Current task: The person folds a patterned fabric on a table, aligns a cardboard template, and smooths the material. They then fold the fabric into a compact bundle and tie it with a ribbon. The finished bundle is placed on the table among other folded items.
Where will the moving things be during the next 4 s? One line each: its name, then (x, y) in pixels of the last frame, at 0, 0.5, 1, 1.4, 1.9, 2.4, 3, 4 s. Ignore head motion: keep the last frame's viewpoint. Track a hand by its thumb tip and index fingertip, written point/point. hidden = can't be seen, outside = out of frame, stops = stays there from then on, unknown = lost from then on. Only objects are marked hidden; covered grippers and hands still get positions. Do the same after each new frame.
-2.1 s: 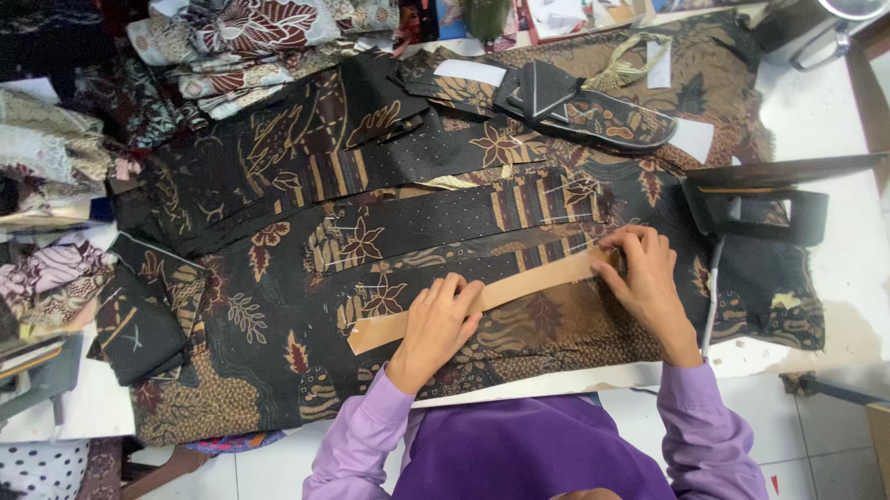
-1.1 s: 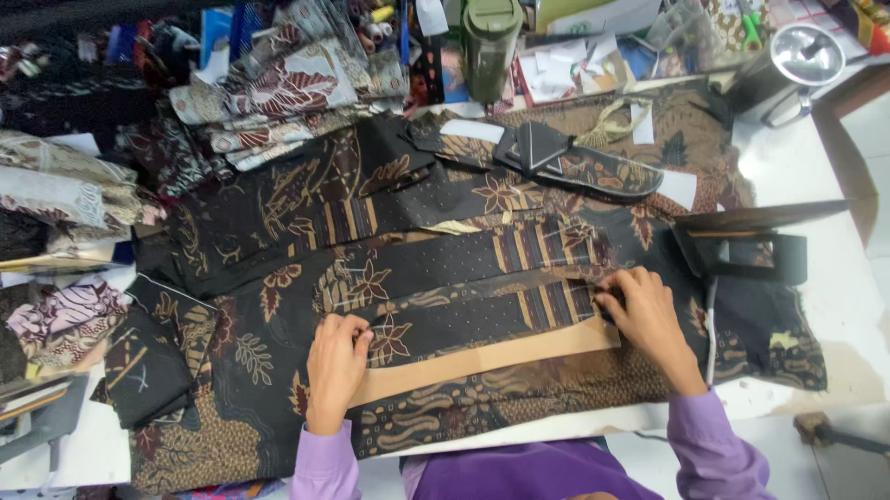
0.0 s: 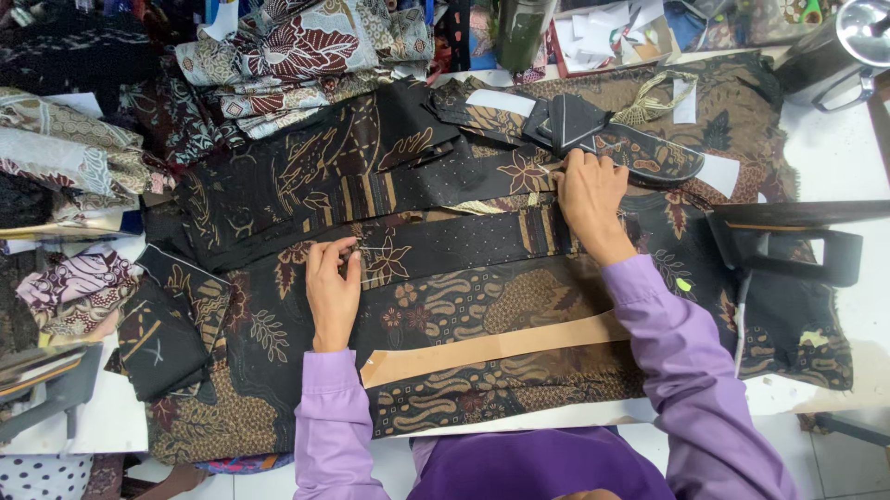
tan cardboard collar template: (501, 346) (501, 346) (501, 346) (501, 346) (501, 346) (501, 346) (493, 318) (489, 316)
black batik fabric strip: (459, 243) (482, 224) stops
black batik fabric strip: (445, 182) (511, 234) (436, 300) (523, 338) (503, 283) (499, 289) (494, 278) (494, 278)
left hand: (357, 254)/(353, 240) (436, 275)/(438, 244) (474, 381)/(487, 369) (410, 456)/(439, 468) (374, 315)/(373, 297) (367, 306)/(360, 290) (381, 344)/(347, 324) (354, 340)/(350, 328)
right hand: (559, 176)/(572, 164) (506, 218)/(513, 220) (507, 269)/(444, 293) (575, 248)/(568, 219) (637, 268)/(671, 235) (632, 271)/(650, 254) (605, 295)/(634, 280) (636, 294)/(638, 292)

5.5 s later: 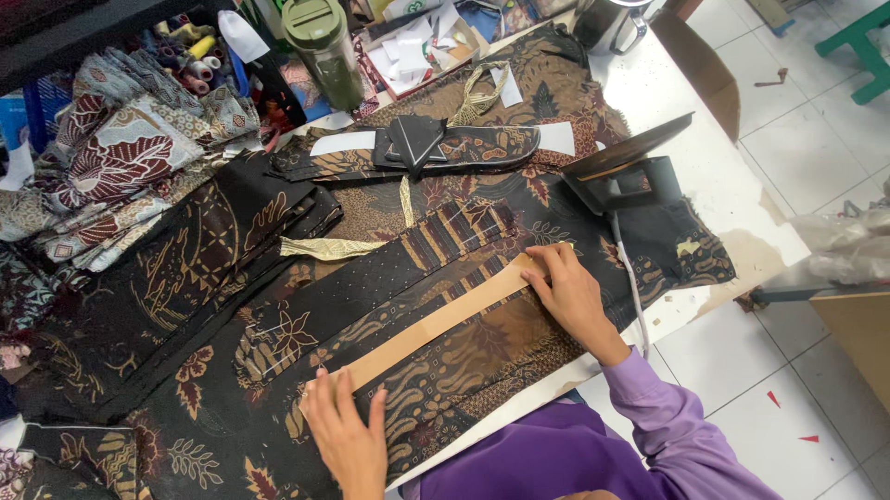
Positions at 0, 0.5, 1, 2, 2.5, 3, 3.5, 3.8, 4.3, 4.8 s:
tan cardboard collar template: (424, 331) (420, 327) (418, 330) (446, 359) (440, 359) (439, 357) (429, 349) (427, 350) (427, 348) (441, 358)
left hand: (380, 393)/(342, 373) (387, 392)/(341, 367) (387, 395)/(343, 365) (417, 431)/(354, 395) (411, 432)/(348, 396) (408, 426)/(345, 392) (405, 413)/(345, 381) (405, 415)/(346, 385) (406, 412)/(347, 382) (406, 428)/(342, 397)
right hand: (525, 273)/(531, 251) (524, 267)/(529, 246) (524, 282)/(534, 252) (517, 355)/(530, 310) (514, 356)/(523, 313) (512, 351)/(521, 310) (508, 337)/(517, 296) (508, 336)/(518, 295) (509, 334)/(518, 291) (514, 353)/(523, 315)

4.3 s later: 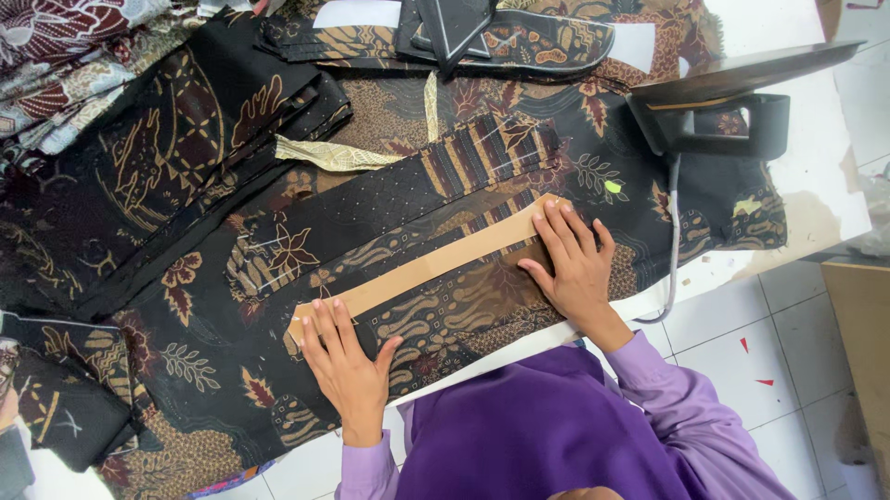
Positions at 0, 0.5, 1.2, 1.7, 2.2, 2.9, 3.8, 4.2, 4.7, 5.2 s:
tan cardboard collar template: (427, 267) (437, 280) (437, 281) (435, 264) (432, 265) (433, 265) (438, 258) (442, 279) stops
yellow-green tailor's chalk: (612, 186) (612, 186) (612, 186) (612, 186) (612, 186) (612, 186) (629, 166) (438, 255) (362, 293) (348, 297)
left hand: (402, 335)/(337, 301) (401, 349)/(332, 315) (402, 350)/(335, 314) (407, 329)/(342, 294) (409, 327)/(343, 294) (413, 323)/(349, 293) (422, 321)/(355, 298) (431, 331)/(368, 305) (433, 331)/(367, 312) (437, 331)/(374, 309)
right hand: (522, 260)/(540, 214) (523, 280)/(540, 240) (525, 278)/(543, 241) (532, 258)/(550, 216) (530, 258)/(550, 215) (550, 245)/(572, 205) (627, 171)/(638, 165) (427, 272)/(426, 266) (355, 309)/(344, 304) (337, 317)/(328, 309)

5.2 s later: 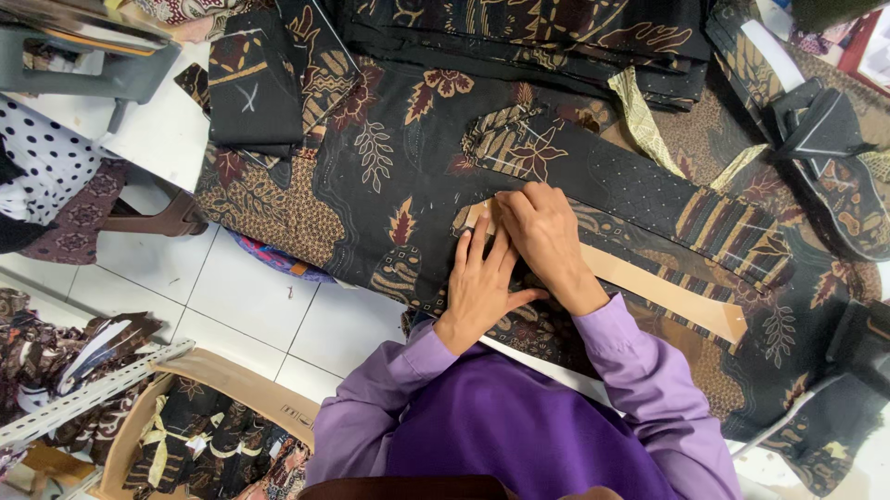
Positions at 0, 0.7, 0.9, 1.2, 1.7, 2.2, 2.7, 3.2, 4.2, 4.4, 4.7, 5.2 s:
tan cardboard collar template: (598, 262) (600, 260) (598, 259) (598, 257) (604, 259) (606, 256) (609, 257) (605, 263) (604, 260) (607, 261) (614, 261) (618, 257)
yellow-green tailor's chalk: (495, 200) (488, 207) (485, 205) (484, 205) (481, 194) (494, 202) (506, 210) (519, 218) hidden hidden hidden hidden
left hand: (545, 294)/(515, 230) (548, 290)/(514, 230) (546, 290)/(513, 230) (542, 287)/(512, 229) (545, 288)/(513, 228) (545, 284)/(515, 228) (543, 285)/(512, 226) (495, 241)/(507, 221) (483, 211)/(496, 212) (482, 211)/(497, 211) (482, 208)/(500, 207) (490, 209)/(503, 207)
right hand: (501, 209)/(503, 196) (496, 215)/(495, 202) (492, 212)/(491, 199) (489, 211)/(488, 200) (489, 198)/(484, 185) (478, 222)/(465, 211) (485, 206)/(477, 193) (528, 221)/(528, 213) (491, 236)/(493, 227) (480, 232)/(478, 222) (475, 227)/(473, 219) (540, 263)/(538, 243)

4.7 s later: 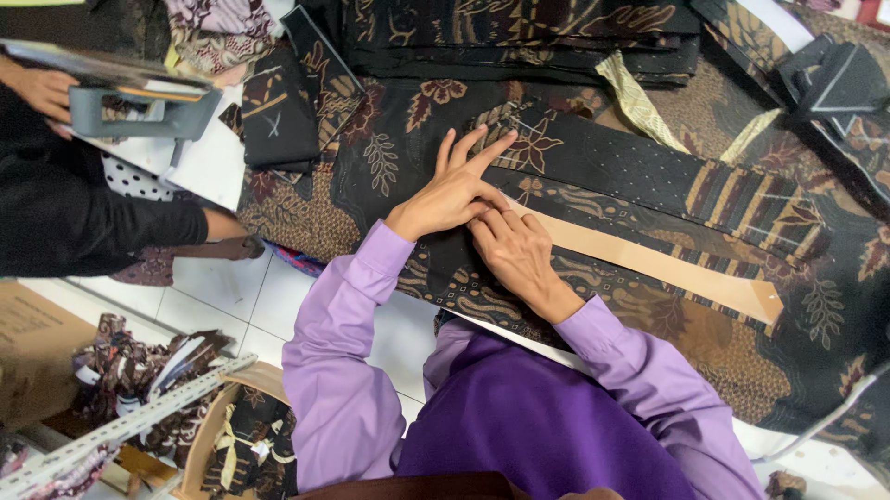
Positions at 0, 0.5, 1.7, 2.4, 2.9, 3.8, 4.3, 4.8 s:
tan cardboard collar template: (623, 251) (627, 247) (653, 230) (671, 230) (671, 230) (628, 221) (620, 223) (613, 223)
left hand: (487, 212)/(504, 210) (494, 211)/(505, 209) (515, 185)/(530, 186) (522, 186)/(537, 185) (670, 270)/(699, 256) (721, 322)/(756, 277) (714, 324)/(754, 274) (707, 323)/(763, 271)
right hand: (479, 229)/(476, 221) (544, 257)/(539, 238) (718, 280)/(725, 272) (774, 285)/(781, 282) (777, 286)/(785, 283) (783, 269)/(796, 254) (779, 274)/(788, 253) (827, 282)/(836, 273)

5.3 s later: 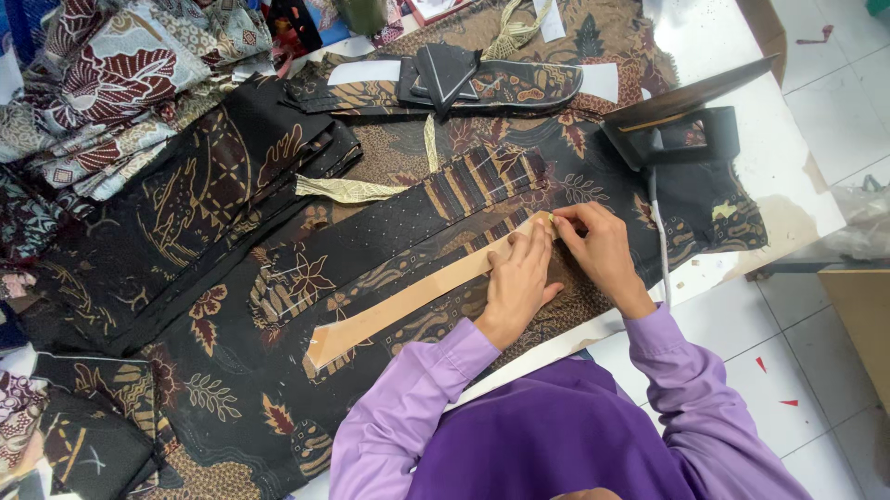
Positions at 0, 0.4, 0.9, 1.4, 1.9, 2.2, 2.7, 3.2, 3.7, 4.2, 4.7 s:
tan cardboard collar template: (428, 289) (427, 289) (428, 289) (428, 289) (426, 287) (427, 286) (428, 287) (431, 288) (437, 288) (427, 289) (445, 281)
yellow-green tailor's chalk: (552, 218) (550, 218) (565, 220) (563, 230) (561, 229) (562, 231) (536, 240) (563, 225) (591, 210) (585, 193) hidden
left hand: (555, 288)/(545, 228) (555, 286)/(544, 231) (561, 288)/(552, 228) (565, 289)/(552, 225) (536, 258)/(542, 225) (525, 252)/(535, 226) (515, 245)/(521, 236) (519, 248)/(525, 237) (519, 251)/(527, 236) (516, 252)/(520, 239) (445, 288)/(440, 264)
right hand: (557, 219)/(560, 212) (552, 219)/(557, 214) (573, 223)/(573, 215) (567, 234)/(568, 226) (565, 232)/(568, 224) (568, 241)/(569, 227) (547, 252)/(540, 239) (555, 249)/(548, 239) (600, 213)/(599, 204) (542, 236)/(549, 211) (542, 243)/(554, 218)

